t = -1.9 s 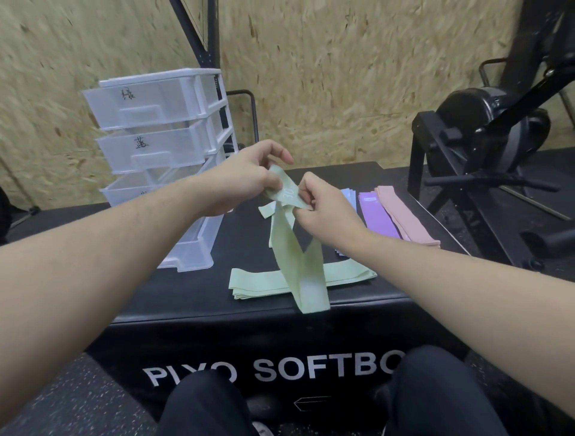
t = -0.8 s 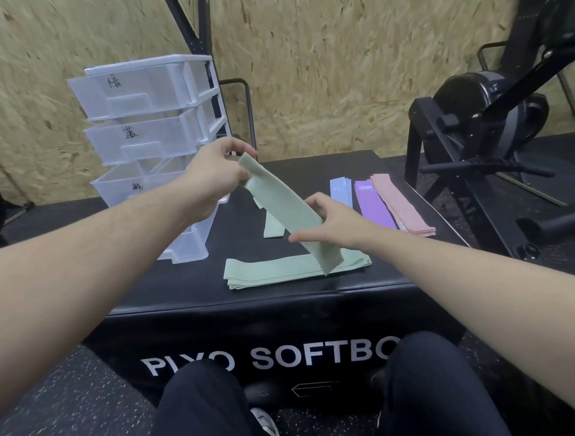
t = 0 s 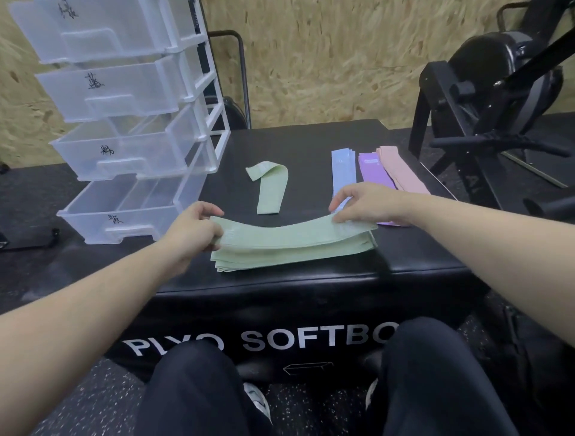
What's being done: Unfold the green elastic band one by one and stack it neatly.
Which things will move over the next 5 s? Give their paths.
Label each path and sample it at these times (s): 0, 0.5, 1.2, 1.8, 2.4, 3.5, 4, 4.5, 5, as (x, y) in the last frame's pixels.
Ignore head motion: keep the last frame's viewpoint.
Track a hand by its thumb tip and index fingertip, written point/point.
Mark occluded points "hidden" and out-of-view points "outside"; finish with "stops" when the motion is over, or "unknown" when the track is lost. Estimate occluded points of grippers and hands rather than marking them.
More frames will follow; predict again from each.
green elastic band: (289, 235) (289, 249) (290, 249) (290, 249) (290, 249) (290, 249) (290, 249) hidden hidden
green elastic band: (272, 184) (272, 184) (272, 184) (268, 186) (280, 172) (300, 181) (289, 211) (289, 243) hidden
left hand: (217, 233)/(221, 217) (222, 239)/(231, 238) (283, 204)/(260, 193) (254, 194)/(266, 172) (252, 153)/(292, 122) (256, 131)/(255, 95) (217, 203)/(212, 181) (222, 238)/(229, 228) (244, 281)/(229, 235)
right hand: (333, 219)/(331, 213) (337, 226)/(329, 228) (295, 212)/(291, 215) (297, 209)/(290, 202) (269, 174)/(274, 166) (298, 192)/(309, 202) (331, 211)/(354, 211) (341, 231)/(339, 220) (344, 255)/(352, 224)

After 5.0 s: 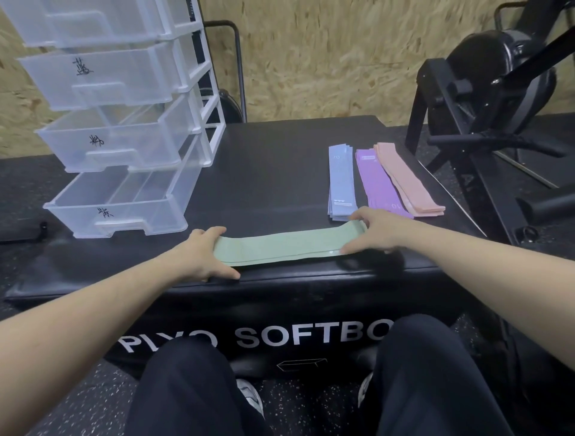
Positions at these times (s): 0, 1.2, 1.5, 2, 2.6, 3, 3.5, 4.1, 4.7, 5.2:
stack of green elastic bands: (287, 245) (297, 244) (293, 243) (290, 244) (291, 246) (290, 245) (290, 243) (256, 246) (240, 248) (256, 249)
left hand: (239, 278)/(224, 230) (239, 266)/(233, 241) (232, 267)/(225, 237) (220, 247)/(216, 252) (220, 254)/(225, 247) (220, 251)/(227, 238) (227, 240)/(228, 225) (224, 241)/(224, 223) (217, 222)/(231, 230) (255, 224)/(241, 226)
right hand: (340, 252)/(349, 221) (355, 256)/(341, 220) (356, 252)/(341, 218) (359, 245)/(355, 214) (360, 239)/(366, 226) (358, 240)/(367, 232) (355, 223)/(357, 217) (242, 221)/(254, 200) (231, 199)/(241, 208) (263, 222)/(254, 216)

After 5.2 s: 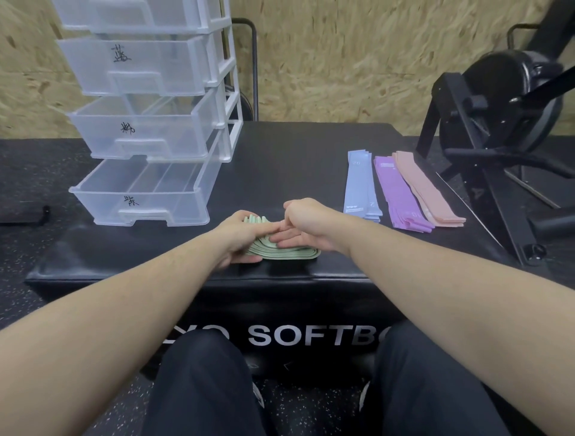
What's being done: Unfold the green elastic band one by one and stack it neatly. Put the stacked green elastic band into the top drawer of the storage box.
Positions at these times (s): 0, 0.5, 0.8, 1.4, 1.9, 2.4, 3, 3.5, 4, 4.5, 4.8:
stack of green elastic bands: (282, 247) (280, 206) (277, 175) (194, 48) outside outside outside (127, 0) stops
left hand: (283, 223)/(266, 224) (272, 200)/(282, 184) (255, 165)/(263, 142) (147, 33)/outside outside outside outside outside outside outside outside
right hand: (292, 222)/(280, 215) (290, 211)/(310, 189) (295, 194)/(292, 187) (224, 59)/(229, 68) outside outside outside outside outside outside outside

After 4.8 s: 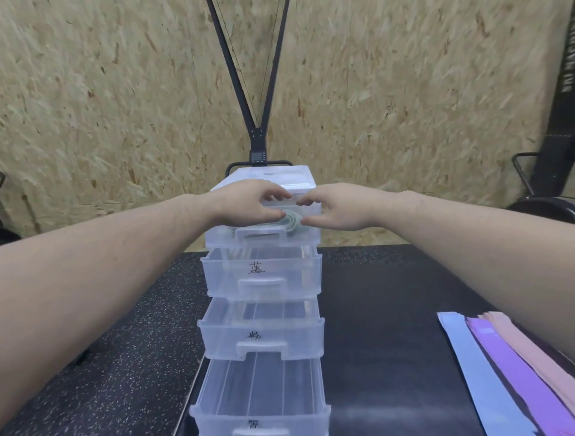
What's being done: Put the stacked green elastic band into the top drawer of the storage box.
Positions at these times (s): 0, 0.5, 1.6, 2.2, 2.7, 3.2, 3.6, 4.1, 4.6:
stack of blue elastic bands: (481, 373) (481, 373) (463, 368) (461, 370) (448, 375) (426, 391) outside outside (406, 433)
left hand: (284, 213)/(290, 195) (411, 342)/(413, 309) (491, 401)/(490, 404) (489, 405)/(480, 403) (483, 413)/(477, 408) (447, 422)/(448, 423) outside outside outside
right hand: (300, 219)/(298, 202) (462, 348)/(441, 317) (540, 422)/(527, 415) (539, 428)/(526, 414) outside/(514, 418) outside/(470, 388) outside/(407, 418) outside/(440, 426) outside/(471, 403)

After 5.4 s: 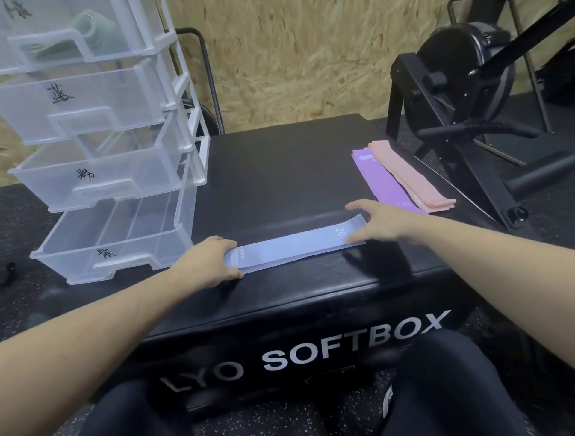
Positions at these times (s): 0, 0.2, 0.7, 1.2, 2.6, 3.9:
stack of blue elastic bands: (296, 245) (295, 246) (290, 249) (294, 249) (243, 264) (258, 243)
left hand: (243, 271)/(237, 243) (233, 272)/(224, 251) (222, 276)/(213, 266) (236, 259)/(213, 260) (219, 253)/(232, 248) (223, 248)/(241, 219)
right hand: (349, 242)/(346, 210) (356, 250)/(341, 219) (361, 244)/(343, 224) (359, 225)/(357, 224) (218, 235)/(240, 226) (277, 251)/(281, 228)

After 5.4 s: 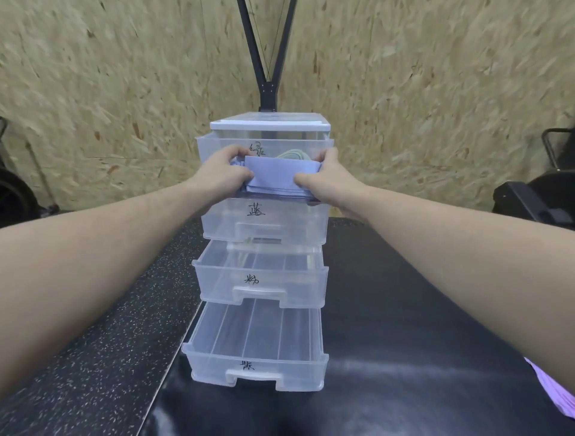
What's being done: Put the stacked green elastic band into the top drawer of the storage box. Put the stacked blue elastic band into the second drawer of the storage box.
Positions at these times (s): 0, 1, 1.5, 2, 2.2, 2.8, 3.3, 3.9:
stack of blue elastic bands: (279, 176) (271, 197) (267, 223) (266, 229) (266, 229) (266, 229) (266, 229) hidden
left hand: (247, 176)/(254, 160) (247, 195)/(256, 190) (241, 210)/(243, 217) (241, 203)/(237, 213) (247, 198)/(247, 210) (369, 225)/(367, 221) (525, 347)/(506, 330) (567, 401)/(549, 375)
right hand: (298, 178)/(314, 166) (296, 191)/(292, 198) (286, 200)/(294, 196) (270, 190)/(282, 221) (269, 186)/(282, 213) (389, 228)/(395, 241) (536, 349)/(521, 333) outside

